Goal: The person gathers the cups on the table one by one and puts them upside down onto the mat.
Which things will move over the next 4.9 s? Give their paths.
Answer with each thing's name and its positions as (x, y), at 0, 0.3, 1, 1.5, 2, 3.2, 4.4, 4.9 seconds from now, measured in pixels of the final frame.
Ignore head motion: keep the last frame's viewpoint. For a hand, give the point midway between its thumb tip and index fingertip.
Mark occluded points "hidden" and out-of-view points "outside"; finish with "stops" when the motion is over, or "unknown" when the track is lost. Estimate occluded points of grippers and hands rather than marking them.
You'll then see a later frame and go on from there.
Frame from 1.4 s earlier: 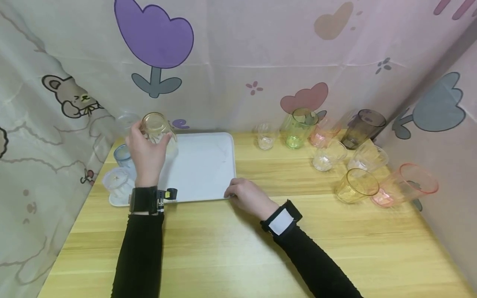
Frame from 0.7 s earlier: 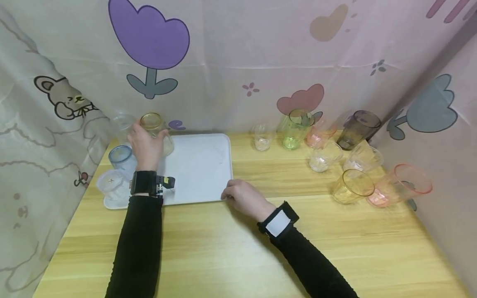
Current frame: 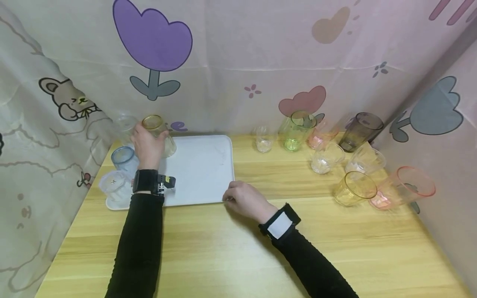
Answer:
left hand: (153, 125) (151, 125) (183, 140) (228, 167) (239, 188) (238, 193) (238, 193) (236, 170)
right hand: (228, 204) (226, 205) (232, 177) (270, 135) (275, 129) (274, 137) (272, 131) (264, 129)

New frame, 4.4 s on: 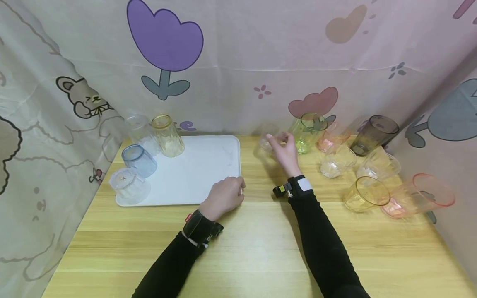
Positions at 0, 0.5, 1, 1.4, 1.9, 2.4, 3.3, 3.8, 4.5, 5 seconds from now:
small clear glass: (271, 142) (264, 137) (242, 146) (230, 154) (227, 151) (195, 140) (161, 142) (160, 146) (164, 156) (164, 157)
left hand: (245, 194) (244, 171) (235, 155) (234, 156) (228, 153) (195, 140) (160, 136) (161, 141) (165, 150) (164, 152)
right hand: (281, 132) (273, 130) (251, 142) (240, 148) (240, 148) (241, 159) (242, 176) stops

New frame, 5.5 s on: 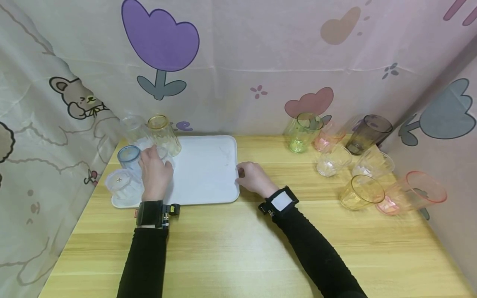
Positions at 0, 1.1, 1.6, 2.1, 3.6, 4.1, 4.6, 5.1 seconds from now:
tall green glass: (303, 133) (303, 133) (303, 133) (303, 133) (303, 132) (293, 131) (283, 130) (263, 132)
left hand: (160, 153) (197, 147) (236, 166) (242, 182) (243, 186) (243, 187) (244, 179) (239, 159)
right hand: (239, 177) (268, 131) (307, 120) (322, 123) (314, 130) (308, 128) (297, 124) (278, 127)

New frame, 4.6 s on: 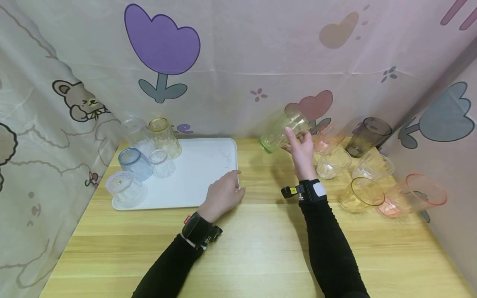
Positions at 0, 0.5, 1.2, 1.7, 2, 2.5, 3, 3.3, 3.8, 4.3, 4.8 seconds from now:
tall green glass: (283, 132) (263, 134) (240, 149) (232, 147) (221, 143) (194, 142) (178, 146) (173, 153) (163, 166) (158, 176) (156, 178)
left hand: (245, 182) (239, 161) (236, 157) (230, 153) (217, 147) (193, 141) (177, 140) (173, 143) (162, 150) (158, 161) (153, 165)
right hand: (297, 126) (278, 129) (250, 140) (247, 140) (244, 147) (238, 167) (238, 174) (238, 178) stops

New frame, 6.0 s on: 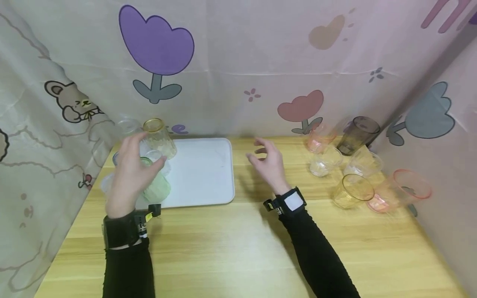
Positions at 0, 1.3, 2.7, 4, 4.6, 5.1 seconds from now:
clear faceted tumbler: (326, 161) (326, 161) (329, 159) (266, 150) (239, 157) (235, 161)
left hand: (155, 145) (241, 191) (240, 198) (238, 169) (236, 164) (236, 164)
right hand: (255, 146) (338, 145) (334, 158) (279, 144) (250, 152) (246, 154)

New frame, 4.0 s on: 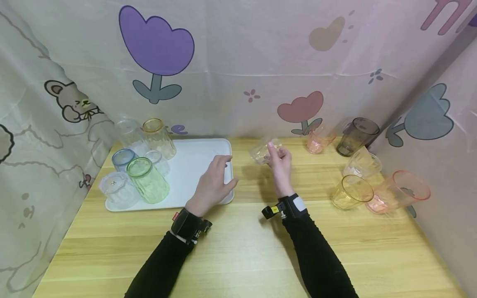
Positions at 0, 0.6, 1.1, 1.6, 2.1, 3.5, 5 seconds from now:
clear faceted tumbler: (265, 151) (239, 157) (235, 161) (221, 149) (204, 138) (185, 140) (183, 140)
left hand: (237, 169) (236, 165) (235, 165) (219, 153) (206, 133) (188, 134) (205, 138)
right hand: (278, 144) (250, 153) (245, 155) (245, 156) (235, 179) (234, 185) (251, 151)

